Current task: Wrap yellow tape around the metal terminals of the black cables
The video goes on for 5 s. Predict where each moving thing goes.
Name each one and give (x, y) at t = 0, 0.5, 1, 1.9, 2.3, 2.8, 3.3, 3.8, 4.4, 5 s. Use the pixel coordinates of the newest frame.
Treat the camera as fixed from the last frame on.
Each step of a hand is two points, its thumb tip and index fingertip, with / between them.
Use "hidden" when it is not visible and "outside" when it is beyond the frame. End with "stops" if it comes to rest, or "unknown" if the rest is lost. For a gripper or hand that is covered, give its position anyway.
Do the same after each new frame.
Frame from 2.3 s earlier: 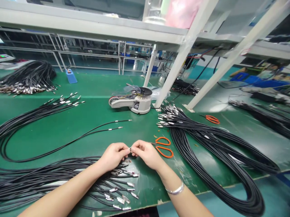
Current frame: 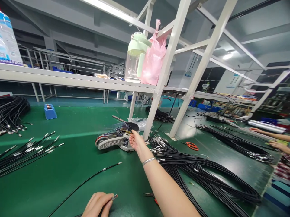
black cable with metal terminal: hidden hidden (113, 196) (113, 204) (112, 203) (113, 201) (114, 201) (112, 198) (114, 202) (118, 201)
small piece of yellow tape: hidden (132, 133) (134, 134) (116, 207) (114, 204) (114, 202) (114, 202) (113, 199) (115, 205) (117, 201)
right hand: (132, 131)/(130, 133) (133, 132)/(132, 133) (134, 134)/(133, 136) (117, 210)/outside (115, 206)/outside (115, 206)/outside (114, 207)/outside (119, 209)/(112, 212) (115, 208)/(114, 213) (118, 203)/(117, 204)

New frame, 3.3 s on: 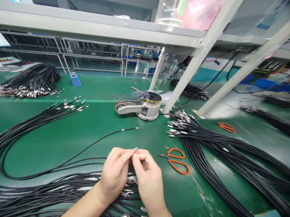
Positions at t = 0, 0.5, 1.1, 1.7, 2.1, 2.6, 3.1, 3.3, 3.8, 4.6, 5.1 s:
left hand: (128, 158)/(137, 152) (128, 154)/(133, 146) (129, 156)/(135, 148) (130, 158)/(138, 152) (131, 158)/(137, 158) (129, 159)/(138, 158) (128, 160)/(140, 156) (129, 160)/(140, 152) (130, 157)/(135, 151) (130, 156)/(134, 159) (134, 155)/(131, 164)
right hand: (133, 155)/(133, 162) (139, 157)/(131, 158) (135, 156)/(133, 159) (137, 153)/(136, 154) (136, 157)/(134, 161) (137, 157)/(134, 158) (136, 155)/(134, 158) (136, 155)/(134, 158) (143, 159)/(136, 153) (136, 159)/(134, 162) (136, 160)/(134, 164)

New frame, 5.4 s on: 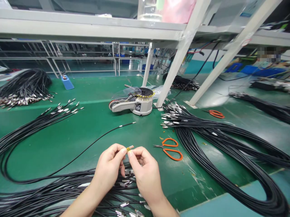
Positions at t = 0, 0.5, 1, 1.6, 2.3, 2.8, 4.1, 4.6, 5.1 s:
black cable with metal terminal: (129, 148) (130, 150) (131, 167) (141, 164) (137, 167) (139, 168) hidden hidden hidden
black cable with metal terminal: (121, 126) (121, 126) (121, 126) (121, 126) (121, 126) (121, 126) (138, 136) (136, 134) (134, 132)
small piece of yellow tape: (129, 149) (129, 151) (130, 168) (141, 164) (139, 166) (141, 168) hidden hidden hidden
small piece of yellow tape: hidden hidden hidden hidden hidden hidden hidden (153, 90) (159, 86)
left hand: (128, 146)/(126, 155) (129, 150)/(127, 160) (132, 169)/(128, 177) (142, 165)/(140, 173) (134, 166)/(135, 171) (138, 167)/(137, 174) (140, 135)/(141, 136) unknown
right hand: (129, 151)/(129, 157) (130, 153)/(129, 158) (133, 167)/(131, 166) (143, 164)/(144, 168) (144, 163)/(144, 168) (142, 166)/(144, 172) (159, 91)/(158, 93) (154, 89)/(153, 90) (160, 82)/(158, 84)

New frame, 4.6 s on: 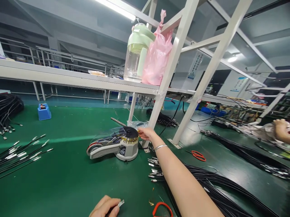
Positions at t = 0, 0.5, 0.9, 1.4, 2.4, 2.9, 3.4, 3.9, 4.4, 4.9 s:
black cable with metal terminal: (115, 200) (112, 198) (98, 203) outside outside outside outside outside outside outside
small piece of yellow tape: (138, 130) (142, 130) (129, 212) outside outside outside outside outside outside outside
right hand: (138, 128)/(138, 129) (143, 127)/(142, 129) outside/(129, 212) outside outside outside outside outside outside outside

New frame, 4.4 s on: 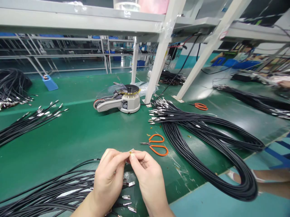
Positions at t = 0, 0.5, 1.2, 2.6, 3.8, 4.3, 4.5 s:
black cable with metal terminal: (130, 153) (130, 151) (125, 149) (127, 153) (128, 157) (127, 155) (123, 152)
small piece of yellow tape: (131, 153) (130, 152) (126, 151) (127, 154) (128, 157) (127, 156) (124, 153)
left hand: (123, 160)/(132, 154) (123, 158)/(130, 151) (120, 155)/(124, 150) (126, 153)/(125, 161) (129, 161)/(129, 167) (128, 157)/(126, 162) (123, 153)/(123, 158)
right hand: (130, 154)/(129, 157) (128, 153)/(127, 155) (135, 152)/(132, 147) (129, 156)/(129, 161) (131, 159)/(131, 163) (129, 157)/(127, 156) (133, 156)/(129, 151)

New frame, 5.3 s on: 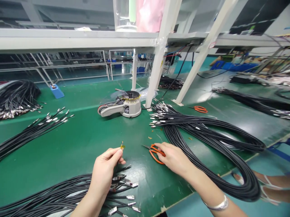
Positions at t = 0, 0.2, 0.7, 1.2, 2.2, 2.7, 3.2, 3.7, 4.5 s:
black cable with metal terminal: (122, 146) (124, 150) (133, 158) (134, 161) (135, 163) (136, 164) (135, 162) (136, 163) (137, 165)
small piece of yellow tape: (122, 147) (125, 150) (134, 159) (135, 161) (136, 163) (136, 164) (136, 162) (137, 164) (137, 166)
orange-handled scissors: (156, 153) (160, 156) (162, 157) (157, 159) (155, 159) (155, 159) (161, 161) (158, 161) (157, 163)
left hand: (122, 150)/(124, 152) (126, 152)/(126, 157) (131, 161)/(135, 164) (133, 163)/(136, 166) (134, 164)/(137, 170) (134, 164)/(137, 170) (133, 163)/(136, 167) (134, 165)/(139, 164) (135, 166)/(140, 166)
right hand: (160, 153)/(153, 146) (161, 158)/(150, 147) (158, 157)/(149, 156) (153, 160)/(145, 160) (153, 159)/(145, 158) (154, 161)/(148, 161) (159, 162)/(153, 158) (155, 164)/(149, 160) (154, 164)/(148, 161)

